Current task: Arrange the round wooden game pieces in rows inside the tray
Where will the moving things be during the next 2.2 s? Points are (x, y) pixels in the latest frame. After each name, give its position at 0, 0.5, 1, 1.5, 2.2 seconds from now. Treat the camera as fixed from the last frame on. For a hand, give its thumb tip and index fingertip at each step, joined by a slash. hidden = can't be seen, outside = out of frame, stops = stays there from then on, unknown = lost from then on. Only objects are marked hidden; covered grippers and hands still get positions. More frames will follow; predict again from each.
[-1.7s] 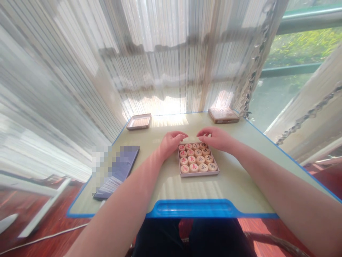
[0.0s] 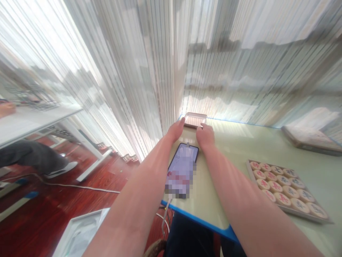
left hand: (184, 117)/(187, 123) (182, 121)/(181, 121) (182, 126)/(182, 122) (183, 121)/(181, 119) (183, 120)/(181, 119)
right hand: (200, 128)/(200, 123) (197, 132)/(196, 130) (195, 134)/(194, 129) (196, 131)/(192, 128) (201, 120)/(198, 123)

